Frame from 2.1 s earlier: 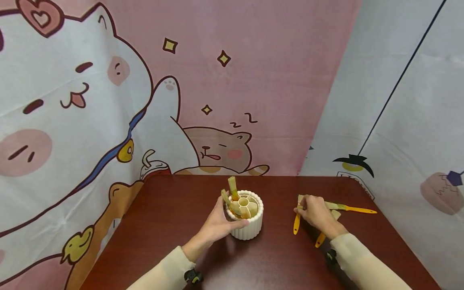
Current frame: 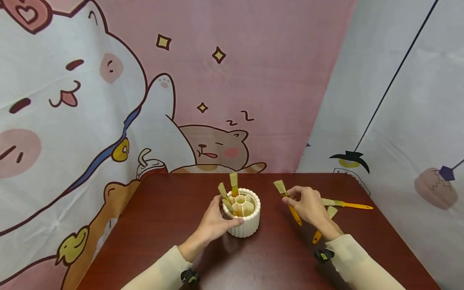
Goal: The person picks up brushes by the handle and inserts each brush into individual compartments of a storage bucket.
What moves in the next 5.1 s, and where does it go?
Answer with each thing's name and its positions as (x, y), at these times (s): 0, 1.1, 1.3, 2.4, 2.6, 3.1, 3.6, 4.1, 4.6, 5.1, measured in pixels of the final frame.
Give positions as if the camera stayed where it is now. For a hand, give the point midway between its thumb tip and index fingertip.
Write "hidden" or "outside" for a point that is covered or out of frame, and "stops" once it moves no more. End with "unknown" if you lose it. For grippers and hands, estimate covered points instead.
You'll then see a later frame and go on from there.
yellow-handled brush: (289, 204) (273, 195) (272, 194) (258, 195) (254, 199) (249, 203) (247, 207) (247, 209) (247, 211) (245, 213)
right hand: (290, 199) (277, 192) (275, 191) (264, 192) (262, 194) (255, 200) (254, 206) (254, 210) (255, 215) (254, 217)

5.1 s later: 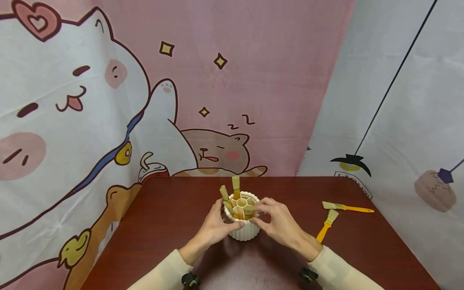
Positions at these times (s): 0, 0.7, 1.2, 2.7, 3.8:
yellow-handled brush: (246, 214) (233, 205) stops
right hand: (256, 219) (267, 213) (291, 211) (336, 226) (329, 221)

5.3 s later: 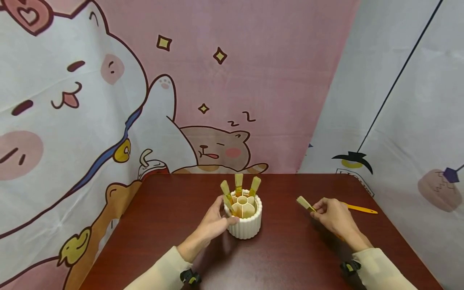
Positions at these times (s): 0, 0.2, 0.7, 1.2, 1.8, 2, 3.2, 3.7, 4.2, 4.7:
yellow-handled brush: (318, 214) (315, 213) (304, 208) (290, 204) (272, 201) (266, 200) (241, 208) (242, 211) stops
right hand: (319, 214) (315, 213) (304, 208) (292, 204) (273, 202) (268, 201) (246, 207) (248, 209) (252, 212) (252, 214)

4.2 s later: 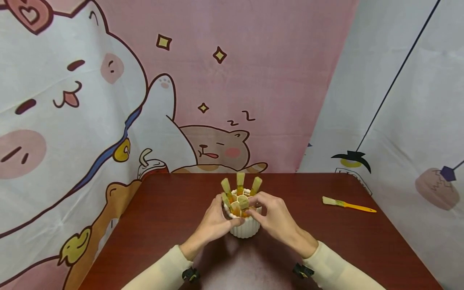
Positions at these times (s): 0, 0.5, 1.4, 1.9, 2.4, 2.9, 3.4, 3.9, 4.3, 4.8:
right hand: (252, 210) (252, 213) (251, 216) (257, 213) (275, 207) (299, 201) (321, 200) (343, 203) (351, 206) (346, 208)

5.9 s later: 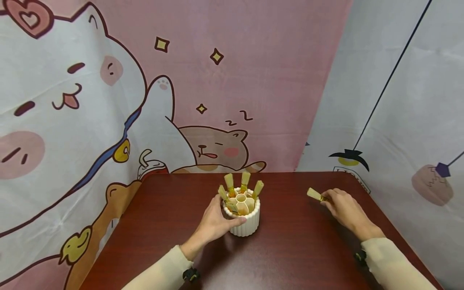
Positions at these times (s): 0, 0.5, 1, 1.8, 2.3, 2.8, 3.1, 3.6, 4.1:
yellow-handled brush: (331, 203) (318, 201) (310, 201) (296, 203) (285, 201) (276, 197) (271, 197) (262, 200) (257, 204)
right hand: (328, 201) (317, 199) (310, 199) (300, 201) (290, 200) (283, 198) (278, 196) (272, 199) (267, 203)

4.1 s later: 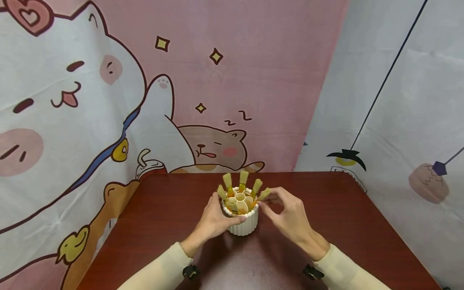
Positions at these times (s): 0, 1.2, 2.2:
right hand: (266, 201) (259, 209) (264, 212)

